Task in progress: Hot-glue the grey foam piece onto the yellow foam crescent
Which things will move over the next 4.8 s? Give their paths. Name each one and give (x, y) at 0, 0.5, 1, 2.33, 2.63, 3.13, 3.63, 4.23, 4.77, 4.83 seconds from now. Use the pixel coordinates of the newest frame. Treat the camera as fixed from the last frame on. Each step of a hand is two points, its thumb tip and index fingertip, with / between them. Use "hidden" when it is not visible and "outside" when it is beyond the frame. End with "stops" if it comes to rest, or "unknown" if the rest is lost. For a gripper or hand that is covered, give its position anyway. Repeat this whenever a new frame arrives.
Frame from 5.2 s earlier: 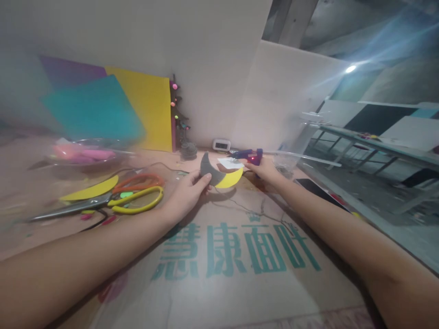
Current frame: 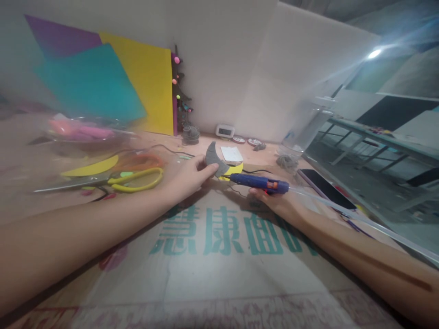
blue hot glue gun: hidden hidden hidden (265, 175) (280, 155) (255, 139) (247, 144) stops
left hand: (218, 165)/(212, 171) (218, 164)/(214, 170) (218, 164)/(213, 171) (219, 166)/(215, 171) (221, 167)/(216, 174) (223, 169)/(221, 175) (222, 168)/(218, 174) (218, 164)/(215, 166) (221, 172)/(219, 171) (222, 173)/(218, 174)

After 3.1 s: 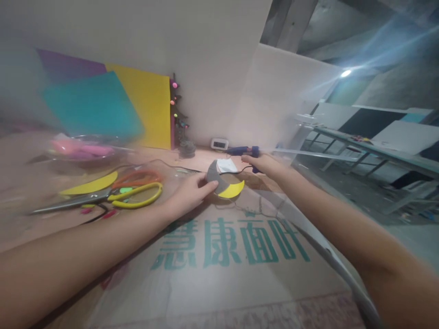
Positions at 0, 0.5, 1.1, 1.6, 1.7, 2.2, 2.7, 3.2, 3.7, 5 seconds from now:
grey and yellow foam crescent: (220, 185) (219, 184) (216, 176) (220, 179) (221, 180) (222, 183) (224, 176) (226, 178) (226, 179) (230, 186)
left hand: (219, 182)/(217, 187) (218, 181)/(214, 187) (214, 177)/(212, 179) (217, 184)/(215, 184) (218, 186)/(215, 186) (218, 186)/(215, 189) (219, 184)/(213, 159) (221, 191)/(222, 178) (220, 189)/(220, 181) (225, 195)/(223, 190)
right hand: (243, 158)/(244, 162) (241, 167)/(243, 167) (242, 179)/(244, 185) (226, 197)/(222, 199) (229, 190)/(225, 193) (234, 182)/(235, 168) (238, 179)/(246, 183) (238, 182)/(245, 186) (238, 182)/(243, 187) (241, 179)/(235, 178)

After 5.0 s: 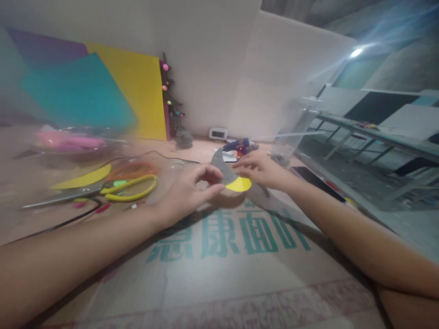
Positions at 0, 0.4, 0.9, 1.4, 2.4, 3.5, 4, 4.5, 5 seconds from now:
grey and yellow foam crescent: (228, 175) (226, 174) (218, 176) (217, 179) (216, 178) stops
left hand: (222, 185)/(220, 180) (220, 182)/(219, 178) (217, 172)/(216, 167) (216, 171)/(214, 177) (216, 169)/(213, 175) (213, 166)/(213, 176) (213, 170)/(210, 163) (217, 179)/(214, 176) (210, 172)/(210, 174)
right hand: (240, 169)/(234, 167) (240, 174)/(235, 175) (230, 183)/(229, 187) (228, 184)/(224, 184) (232, 177)/(235, 183) (228, 184)/(232, 192) stops

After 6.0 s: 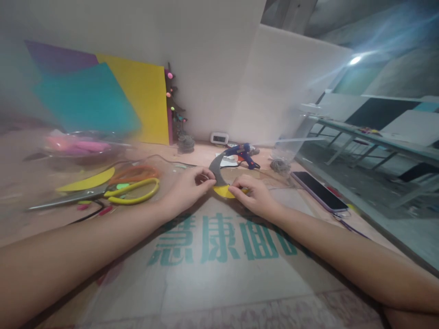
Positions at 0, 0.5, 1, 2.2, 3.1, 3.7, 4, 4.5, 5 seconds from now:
left hand: (214, 181)/(213, 181) (213, 172)/(213, 168) (215, 174)/(214, 178) (217, 178)/(215, 182) (216, 175)/(214, 180) (217, 177)/(216, 180) (218, 181)/(216, 185) (219, 179)/(218, 186) (214, 175)/(214, 179)
right hand: (229, 188)/(234, 196) (231, 185)/(236, 194) (231, 182)/(237, 192) (231, 185)/(230, 189) (233, 182)/(238, 188) (230, 184)/(225, 181) (227, 191)/(228, 192) (231, 185)/(232, 191) (233, 182)/(235, 188)

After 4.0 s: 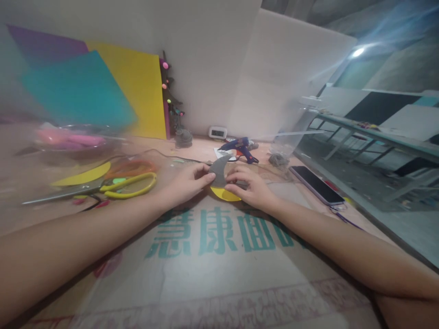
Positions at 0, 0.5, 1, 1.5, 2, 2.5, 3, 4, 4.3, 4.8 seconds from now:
right hand: (225, 185)/(226, 186) (229, 179)/(230, 185) (231, 176)/(233, 182) (227, 181)/(228, 186) stops

